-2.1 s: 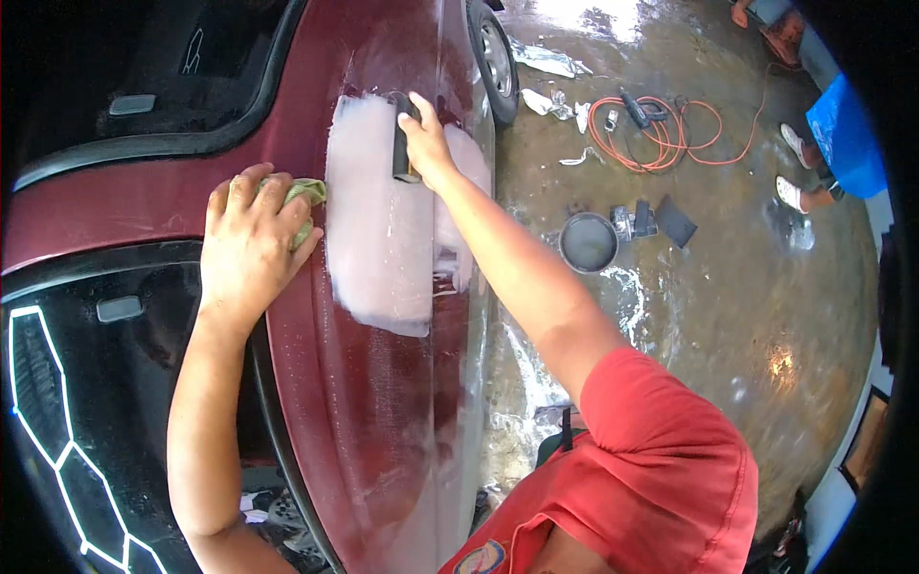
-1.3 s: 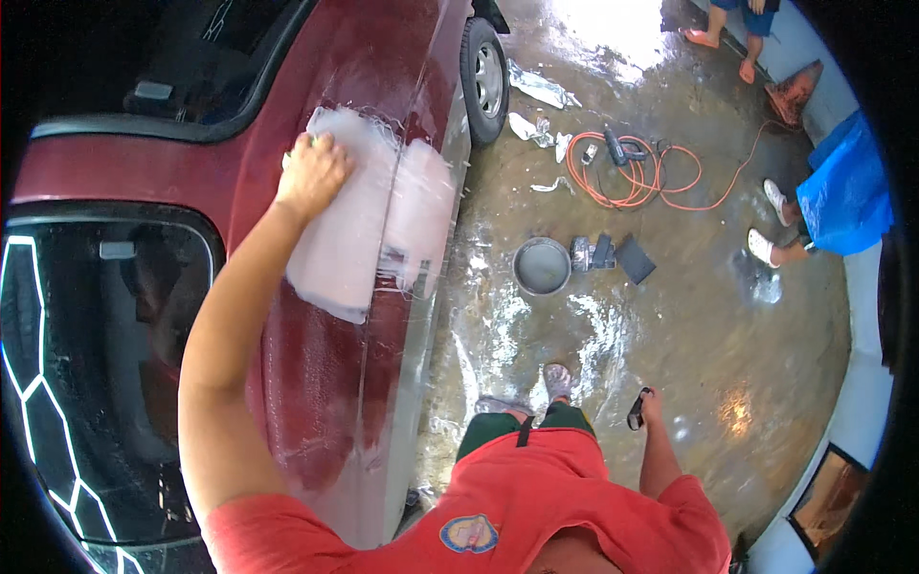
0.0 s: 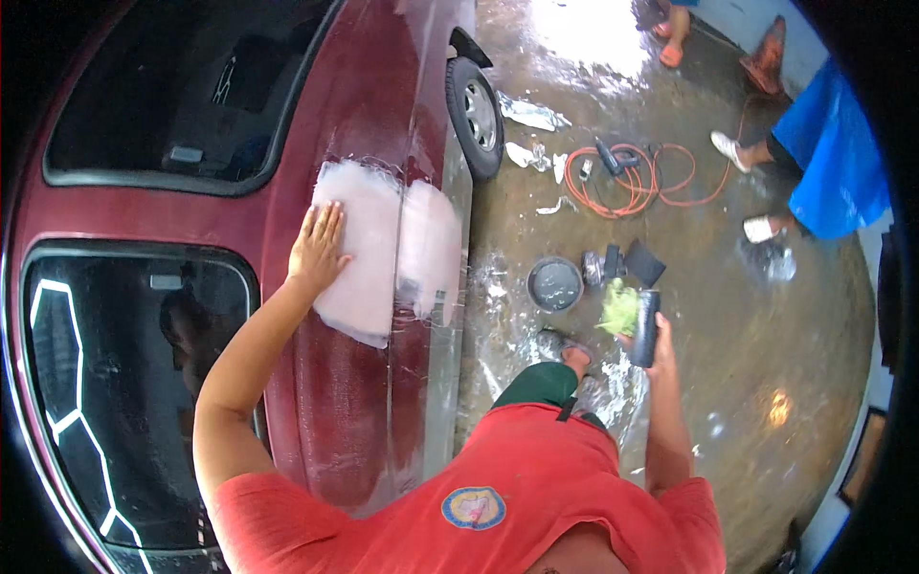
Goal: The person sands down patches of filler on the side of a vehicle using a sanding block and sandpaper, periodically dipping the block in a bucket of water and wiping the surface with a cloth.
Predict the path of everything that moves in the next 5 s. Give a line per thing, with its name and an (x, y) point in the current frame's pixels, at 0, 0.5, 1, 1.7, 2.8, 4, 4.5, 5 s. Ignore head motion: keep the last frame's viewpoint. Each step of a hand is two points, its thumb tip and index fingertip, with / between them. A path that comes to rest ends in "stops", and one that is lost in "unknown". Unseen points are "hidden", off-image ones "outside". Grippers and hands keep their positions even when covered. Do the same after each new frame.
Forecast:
black sanding block: (646, 329) (687, 412) (692, 406) (684, 400) (568, 347) (653, 451) (637, 349) (372, 235)
light green cloth: (619, 309) (673, 387) (675, 376) (663, 377) (495, 337) (556, 302) (484, 275) (273, 219)
left hand: (354, 250)/(344, 207) (372, 181)/(360, 141) (363, 246)/(347, 203) (361, 329)/(343, 289) (493, 328)/(494, 323) (556, 303)/(555, 296) (477, 285)/(487, 251) (276, 243)/(286, 207)
right hand: (661, 310)/(639, 303) (710, 400)/(697, 384) (715, 394)/(701, 372) (707, 387)/(691, 367) (567, 329)/(565, 330) (622, 438)/(626, 440) (624, 337)/(638, 333) (372, 216)/(379, 213)

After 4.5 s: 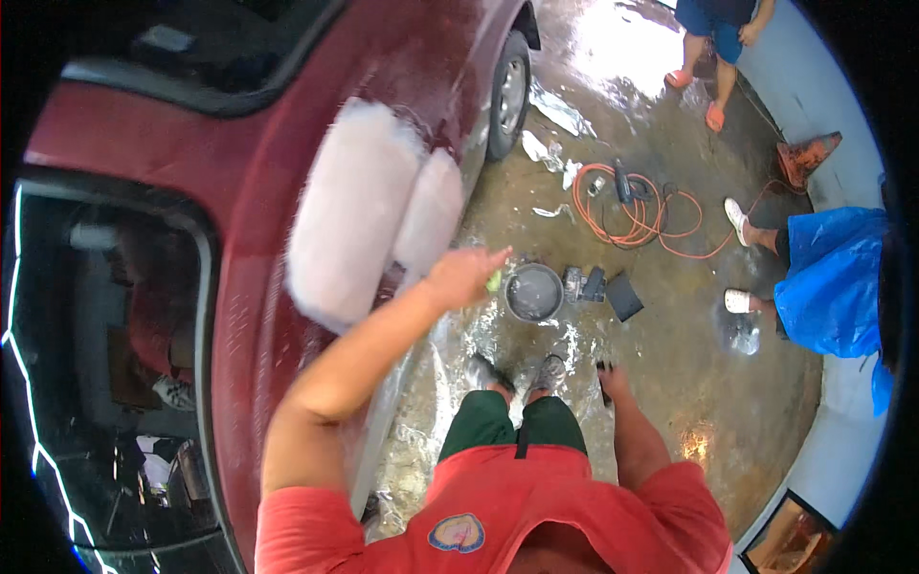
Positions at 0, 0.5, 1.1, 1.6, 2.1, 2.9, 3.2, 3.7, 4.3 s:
black sanding block: (603, 383) (378, 197) (370, 187) (370, 169) (379, 155) (380, 162) (360, 199) (387, 158) (344, 238)
light green cloth: (492, 280) (268, 151) (309, 164) stops
left hand: (481, 288)/(504, 254) (264, 185)/(294, 139) (294, 181)/(307, 149) (295, 183)/(308, 150) (290, 188)/(306, 153) (291, 182)/(306, 150) (291, 187)/(307, 152) stops
right hand: (595, 369)/(607, 368) (386, 174)/(393, 172) (371, 161)/(390, 154) (368, 152)/(375, 147) (373, 146)/(383, 138) (370, 160)/(384, 150) (361, 174)/(386, 159) (377, 150)/(395, 141) (349, 203)/(374, 181)

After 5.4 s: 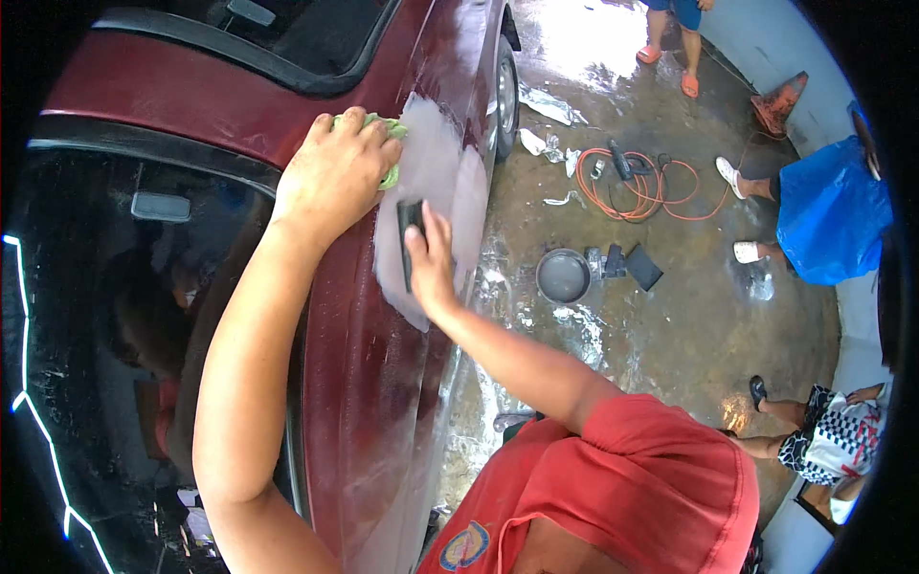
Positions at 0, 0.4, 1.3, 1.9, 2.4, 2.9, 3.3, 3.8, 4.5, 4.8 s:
black sanding block: (409, 244) (410, 236) (413, 229) (437, 149) (436, 163) (430, 196) (441, 174) (463, 190) (675, 413) (670, 404)
light green cloth: (388, 148) (390, 146) (393, 148) (392, 148) (398, 166) (392, 159) stops
right hand: (411, 207)/(428, 184) (417, 191)/(433, 169) (414, 181)/(430, 161) (433, 140)/(446, 128) (432, 153)/(443, 144) (429, 174)/(445, 161) (441, 149)/(447, 143) (473, 162)/(465, 168) (668, 402)/(674, 405) (665, 390)/(671, 393)

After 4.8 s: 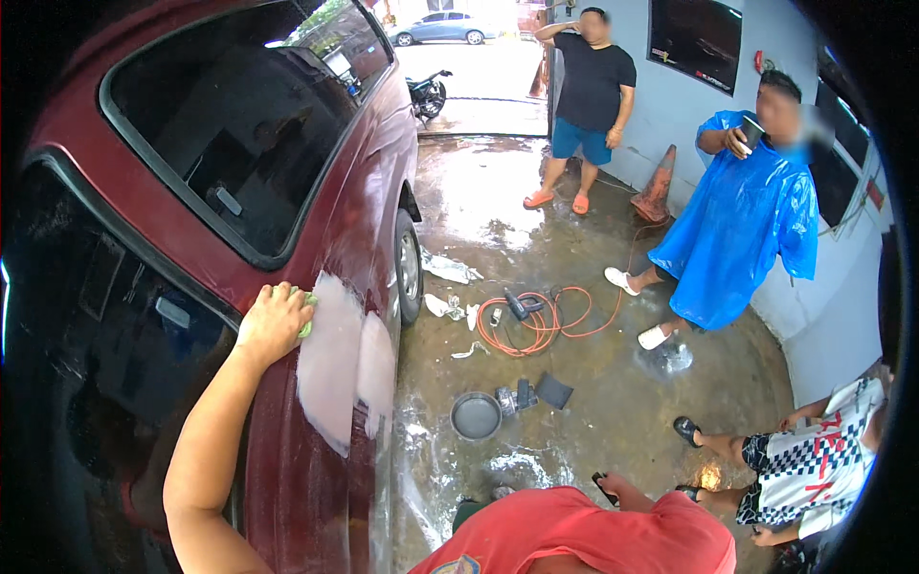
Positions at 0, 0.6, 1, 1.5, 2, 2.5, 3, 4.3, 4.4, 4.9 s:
black sanding block: (605, 488) (571, 465) (585, 477) stops
right hand: (594, 478)/(603, 479) (560, 458)/(568, 453) (574, 467)/(581, 465) stops

